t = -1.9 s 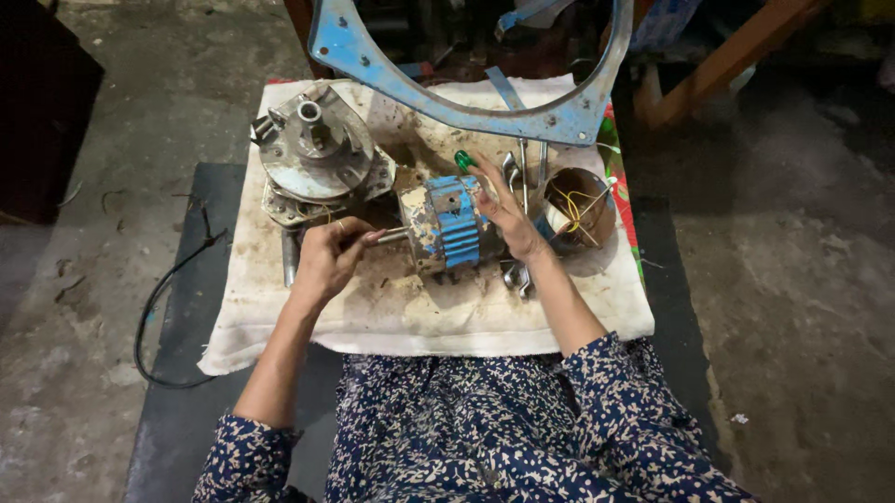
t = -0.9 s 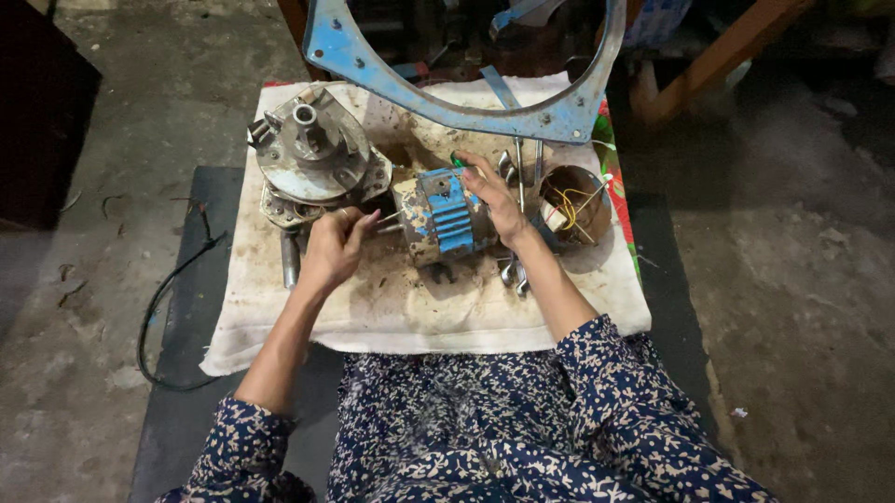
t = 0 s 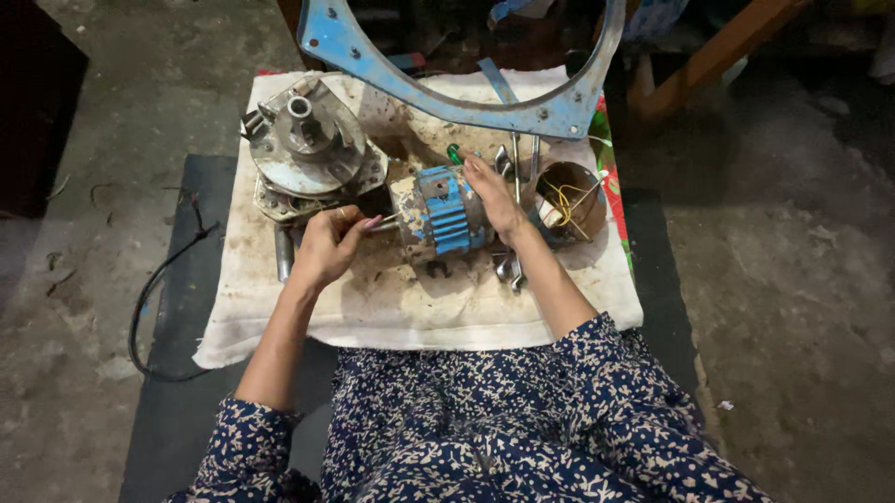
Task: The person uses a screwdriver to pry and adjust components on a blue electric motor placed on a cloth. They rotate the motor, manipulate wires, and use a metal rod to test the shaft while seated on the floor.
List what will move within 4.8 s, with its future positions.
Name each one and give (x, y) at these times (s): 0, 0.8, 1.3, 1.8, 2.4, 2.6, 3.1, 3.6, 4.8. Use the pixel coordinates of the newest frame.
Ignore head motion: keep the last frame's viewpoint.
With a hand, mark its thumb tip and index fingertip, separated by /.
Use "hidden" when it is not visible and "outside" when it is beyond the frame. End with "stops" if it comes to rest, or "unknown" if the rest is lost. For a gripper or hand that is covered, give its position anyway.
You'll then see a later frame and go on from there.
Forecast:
left hand: (369, 220)/(357, 235) (378, 217)/(374, 235) (375, 203)/(363, 222) (376, 226)/(376, 213) (355, 223)/(359, 212) (365, 222)/(366, 211) (378, 230)/(380, 238) (375, 231)/(377, 224) (376, 231)/(378, 224)
right hand: (469, 165)/(460, 148) (475, 177)/(465, 153) (470, 161)/(457, 147) (474, 169)/(462, 146) (477, 168)/(462, 144) (478, 174)/(467, 147) (485, 192)/(476, 156) (484, 196)/(476, 159) (483, 188)/(472, 155)

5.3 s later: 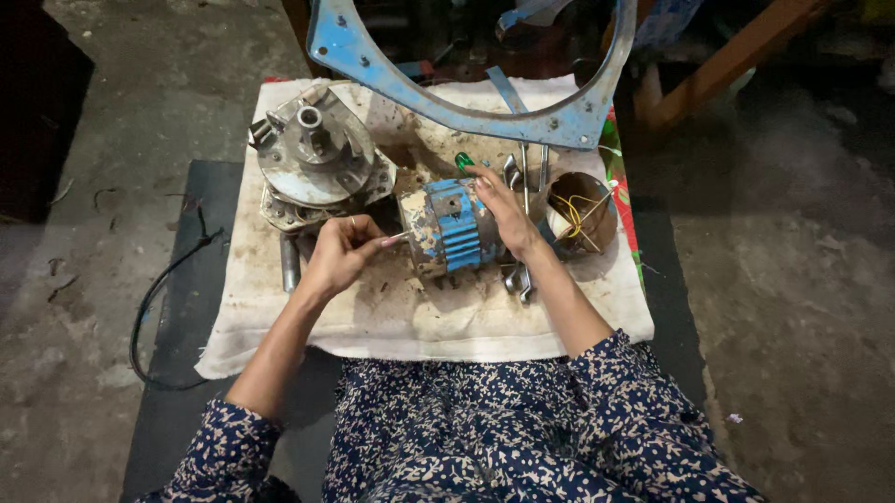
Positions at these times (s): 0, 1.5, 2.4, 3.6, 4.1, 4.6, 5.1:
left hand: (390, 239)/(384, 246) (387, 241)/(386, 235) (389, 243)/(387, 241) (382, 245)/(377, 243) (378, 228)/(368, 254) (379, 236)/(374, 237) (374, 227)/(369, 240)
right hand: (480, 182)/(465, 168) (484, 188)/(469, 171) (486, 188)/(470, 168) (494, 184)/(477, 164) (488, 199)/(483, 168) stops

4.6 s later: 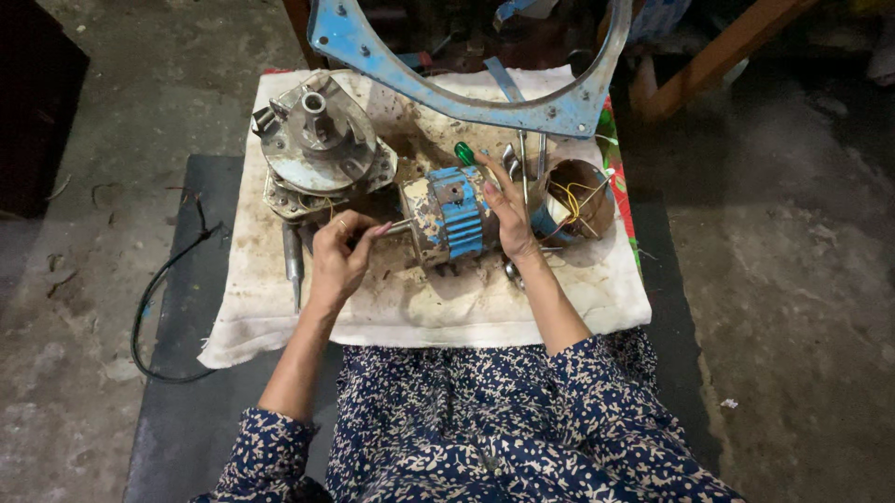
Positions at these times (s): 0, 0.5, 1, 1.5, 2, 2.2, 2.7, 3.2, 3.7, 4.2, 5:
right hand: (488, 185)/(479, 156) (486, 187)/(478, 158) (490, 186)/(478, 156) (477, 243)/(477, 155) (474, 220)/(474, 153) (483, 226)/(474, 153) (480, 222)/(475, 153) (482, 228)/(476, 156) (481, 229)/(473, 156) (482, 227)/(475, 158) (480, 252)/(475, 160)

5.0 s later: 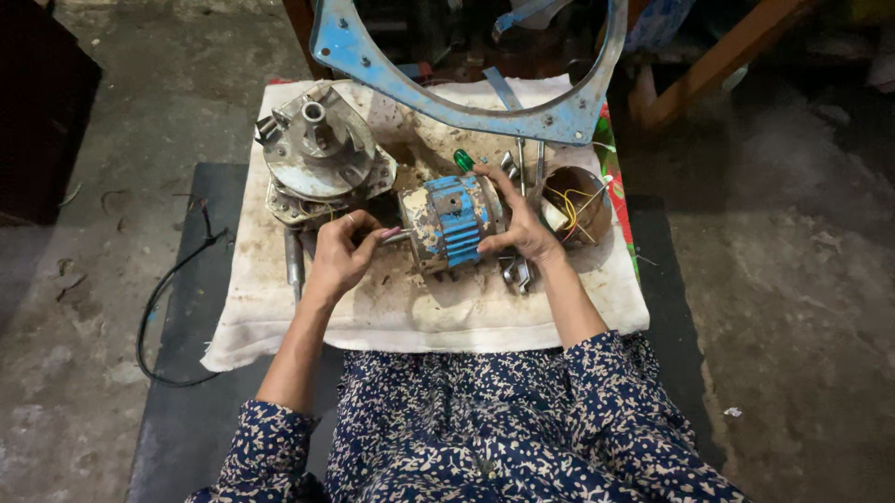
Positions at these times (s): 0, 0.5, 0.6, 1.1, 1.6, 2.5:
right hand: (481, 257)/(476, 167) (484, 200)/(471, 166) (484, 207)/(472, 170) (482, 226)/(477, 185) (485, 166)/(470, 167) (466, 175)/(463, 175)

